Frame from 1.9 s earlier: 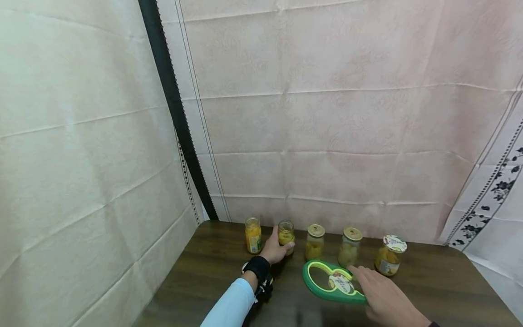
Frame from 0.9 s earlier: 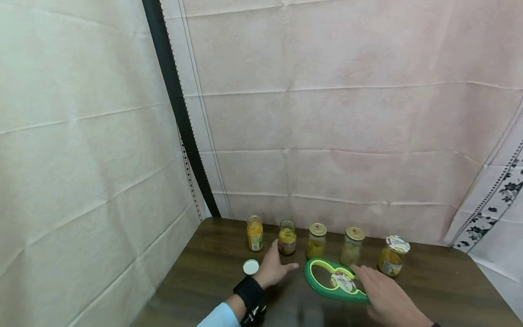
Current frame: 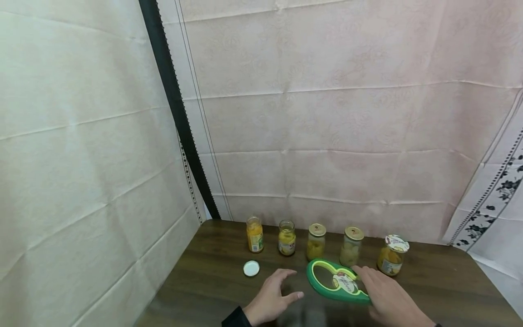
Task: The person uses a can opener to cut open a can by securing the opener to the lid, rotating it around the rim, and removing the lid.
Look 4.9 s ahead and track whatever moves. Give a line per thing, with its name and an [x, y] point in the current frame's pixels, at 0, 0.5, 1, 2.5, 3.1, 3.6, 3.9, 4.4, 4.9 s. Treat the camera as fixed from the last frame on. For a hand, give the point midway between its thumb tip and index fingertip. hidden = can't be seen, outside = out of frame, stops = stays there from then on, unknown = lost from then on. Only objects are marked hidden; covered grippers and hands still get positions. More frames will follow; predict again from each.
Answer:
green jar opener: [336, 281] [327, 279] [325, 276] [342, 264] [346, 267] [348, 267] [351, 265] [349, 266] [348, 269]
white patterned jar lid: [345, 282] [336, 280] [334, 278] [300, 271] [295, 279] [289, 276] [288, 277] [287, 272] [288, 272]
left hand: [299, 282] [329, 279] [338, 272] [301, 267] [298, 278] [289, 279] [286, 282] [287, 277] [287, 276]
right hand: [357, 286] [350, 282] [347, 277] [363, 267] [365, 269] [373, 287] stops

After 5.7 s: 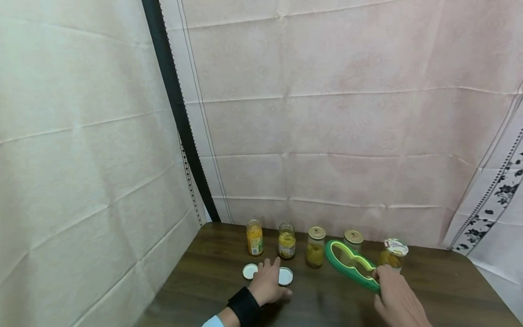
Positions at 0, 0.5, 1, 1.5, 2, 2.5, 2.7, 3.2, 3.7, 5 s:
green jar opener: [351, 264] [357, 263] [356, 264] [355, 263] [352, 263] [339, 259] [334, 260] [325, 264] [324, 267] [338, 277]
glass jar of yellow chunks: [315, 247] [315, 247] [315, 247] [316, 244] [317, 250] [323, 273] [324, 280] [325, 285] [325, 289] [324, 306]
gold jar lid with white underside: [316, 233] [316, 233] [316, 233] [317, 233] [319, 238] [329, 258] [330, 264] [334, 268] [334, 271] [348, 279]
left hand: [283, 276] [276, 286] [294, 269] [316, 246] [320, 251] [328, 271] [330, 279] [333, 280] [333, 284] [330, 299]
right hand: [377, 287] [381, 285] [381, 285] [381, 284] [377, 284] [367, 275] [363, 275] [356, 279] [350, 274] [359, 277]

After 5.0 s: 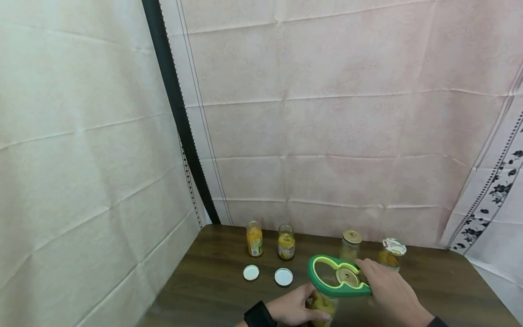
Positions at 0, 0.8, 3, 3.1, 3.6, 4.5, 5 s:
green jar opener: [337, 276] [348, 284] [337, 282] [338, 282] [340, 285] [324, 294] [326, 294]
glass jar of yellow chunks: [324, 305] [316, 278] [317, 246] stops
gold jar lid with white underside: [346, 278] [357, 287] [345, 284] [345, 285] [349, 287] [333, 293] [335, 293]
left hand: [329, 299] [319, 280] [314, 253] [313, 258] [304, 294] [332, 293] [336, 292]
right hand: [358, 276] [370, 289] [358, 285] [359, 284] [360, 288] [330, 293] [337, 293]

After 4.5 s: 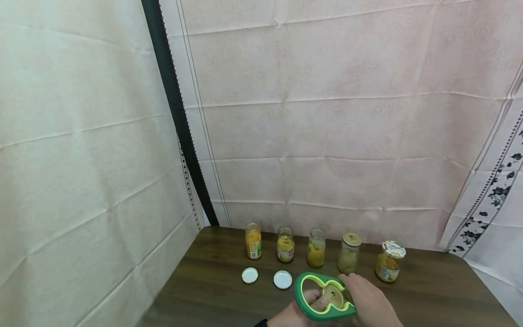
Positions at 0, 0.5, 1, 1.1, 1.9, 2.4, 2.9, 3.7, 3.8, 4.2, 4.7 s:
green jar opener: [324, 297] [326, 297] [345, 281] [351, 281] [361, 285] [358, 288] [356, 288] [348, 293] [350, 292] [357, 288] [374, 278]
gold jar lid with white underside: [333, 296] [335, 297] [324, 295] [313, 293] [308, 313] [316, 309] [316, 290] [316, 284] [316, 284] [315, 284] [311, 282]
left hand: [333, 297] [337, 295] [323, 290] [315, 290] [311, 317] [313, 316] [315, 296] [315, 293] [315, 292] [318, 286] [307, 299]
right hand: [330, 296] [337, 296] [360, 283] [365, 283] [369, 291] [373, 298] [365, 290] [367, 302] [367, 301] [374, 296] [395, 294]

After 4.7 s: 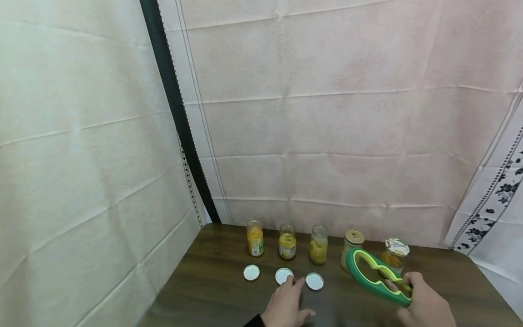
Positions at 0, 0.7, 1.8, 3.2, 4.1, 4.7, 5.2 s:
green jar opener: [377, 276] [380, 277] [386, 275] [348, 281] [324, 289] [324, 293] [324, 299]
glass jar of pale food: [351, 250] [351, 250] [353, 249] [328, 301] [329, 313] [328, 318] [324, 315]
gold jar lid: [355, 237] [355, 237] [356, 237] [338, 283] [337, 294] [336, 299] [334, 303]
left hand: [309, 297] [300, 304] [353, 251] [332, 296] [342, 299] [336, 308] [344, 319]
right hand: [398, 292] [400, 299] [410, 303] [379, 302] [353, 303] [348, 308] [345, 303]

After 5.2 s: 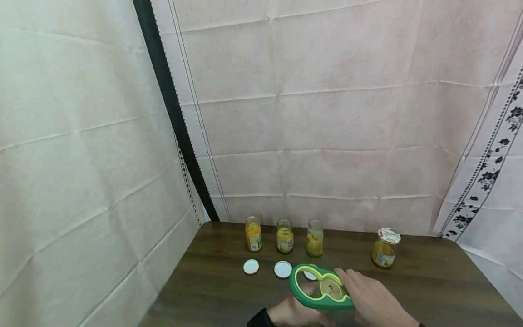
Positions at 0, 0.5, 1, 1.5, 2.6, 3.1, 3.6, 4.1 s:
green jar opener: [320, 287] [322, 288] [347, 272] [360, 276] [377, 285] [375, 286] stops
glass jar of pale food: [321, 300] [317, 297] [314, 294] [312, 287] [342, 263] [345, 256] [348, 247] [348, 240]
gold jar lid: [330, 289] [332, 289] [356, 274] [369, 280] [386, 290] [383, 291] stops
left hand: [340, 303] [339, 302] [326, 293] [318, 283] [347, 263] [350, 260] [351, 248] [350, 242]
right hand: [340, 289] [337, 287] [364, 277] [378, 284] [381, 300] [379, 301] [377, 299] [374, 295]

